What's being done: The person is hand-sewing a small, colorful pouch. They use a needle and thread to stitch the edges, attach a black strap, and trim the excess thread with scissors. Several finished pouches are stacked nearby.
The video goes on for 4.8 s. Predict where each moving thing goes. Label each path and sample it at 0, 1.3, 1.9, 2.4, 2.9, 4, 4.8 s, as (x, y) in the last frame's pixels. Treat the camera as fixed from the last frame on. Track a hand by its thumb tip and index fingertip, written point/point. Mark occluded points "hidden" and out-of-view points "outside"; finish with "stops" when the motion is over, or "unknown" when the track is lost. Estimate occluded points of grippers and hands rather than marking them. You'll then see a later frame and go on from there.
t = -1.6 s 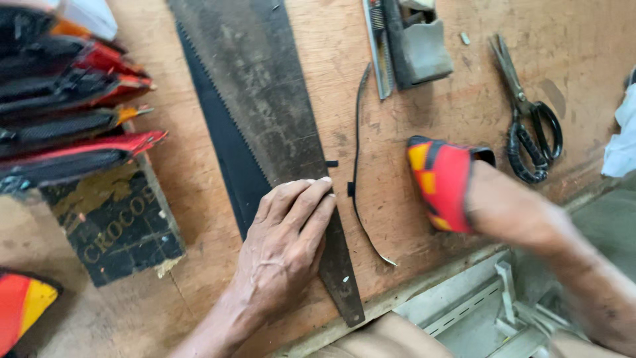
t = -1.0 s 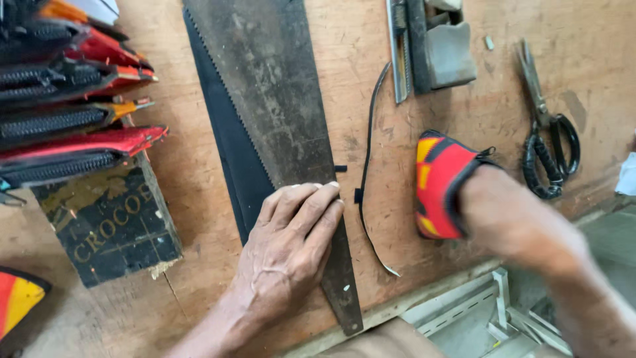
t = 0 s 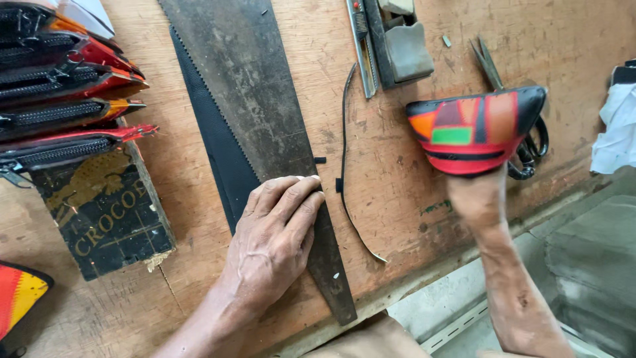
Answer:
small colorful patchwork zip pouch: (474, 129) (470, 129) (383, 220) (361, 224) (361, 209) (356, 212) (324, 247)
left hand: (311, 221)/(319, 192) (316, 211)/(313, 174) (335, 233)/(347, 170) (340, 252)/(331, 188) (348, 243)/(262, 184) (305, 210)/(344, 178) (313, 277)/(353, 194)
right hand: (439, 157)/(446, 133) (443, 138)/(449, 111) (344, 229)/(348, 195) (316, 236)/(320, 210) (319, 223)/(319, 198) (319, 236)/(339, 178) (308, 260)/(305, 204)

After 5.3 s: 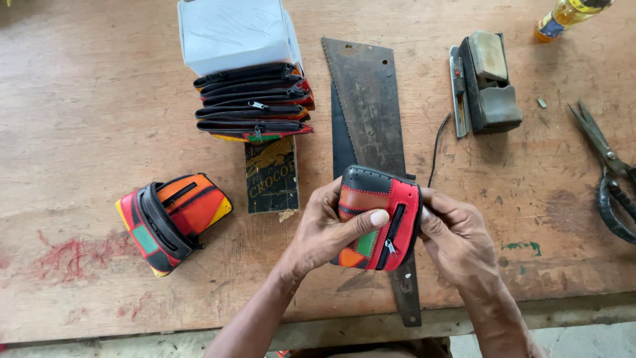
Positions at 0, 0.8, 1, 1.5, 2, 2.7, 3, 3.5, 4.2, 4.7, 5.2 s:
small colorful patchwork zip pouch: (379, 219) (363, 221) (363, 226) (348, 218) (320, 209) (363, 230) (369, 226) (364, 213) (369, 211) (383, 227) (374, 217)
left hand: (385, 217)/(385, 190) (366, 244)/(351, 195) (364, 257)/(355, 199) (348, 245)/(343, 219) (302, 230)/(268, 185) (358, 270)/(342, 201) (369, 259)/(360, 204) (372, 237)/(366, 212) (351, 244)/(321, 184) (379, 255)/(373, 206) (377, 238)/(374, 217)
right hand: (419, 213)/(401, 193) (396, 232)/(379, 198) (378, 258)/(367, 204) (358, 243)/(350, 213) (318, 292)/(338, 200) (374, 279)/(359, 201) (388, 266)/(370, 204) (383, 235)/(375, 210) (380, 238)/(389, 178) (399, 259)/(391, 207) (387, 235)/(386, 216)

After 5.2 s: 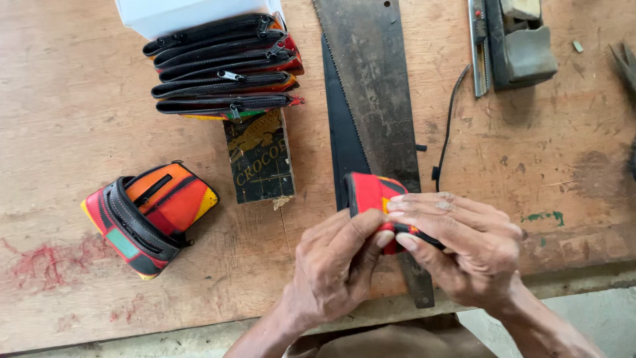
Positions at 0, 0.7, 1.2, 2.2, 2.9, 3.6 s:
small colorful patchwork zip pouch: (385, 211) (408, 222) (435, 246) (409, 229) (393, 214) (347, 225)
left hand: (388, 234)/(384, 211) (402, 272)/(394, 200) (435, 295)/(421, 225) (422, 273)/(410, 193) (391, 249)/(399, 217) (309, 234)/(302, 191)
right hand: (401, 232)/(400, 211) (445, 263)/(459, 203) (449, 287)/(441, 225) (439, 231)/(420, 190) (418, 235)/(418, 197) (401, 218)/(390, 184)

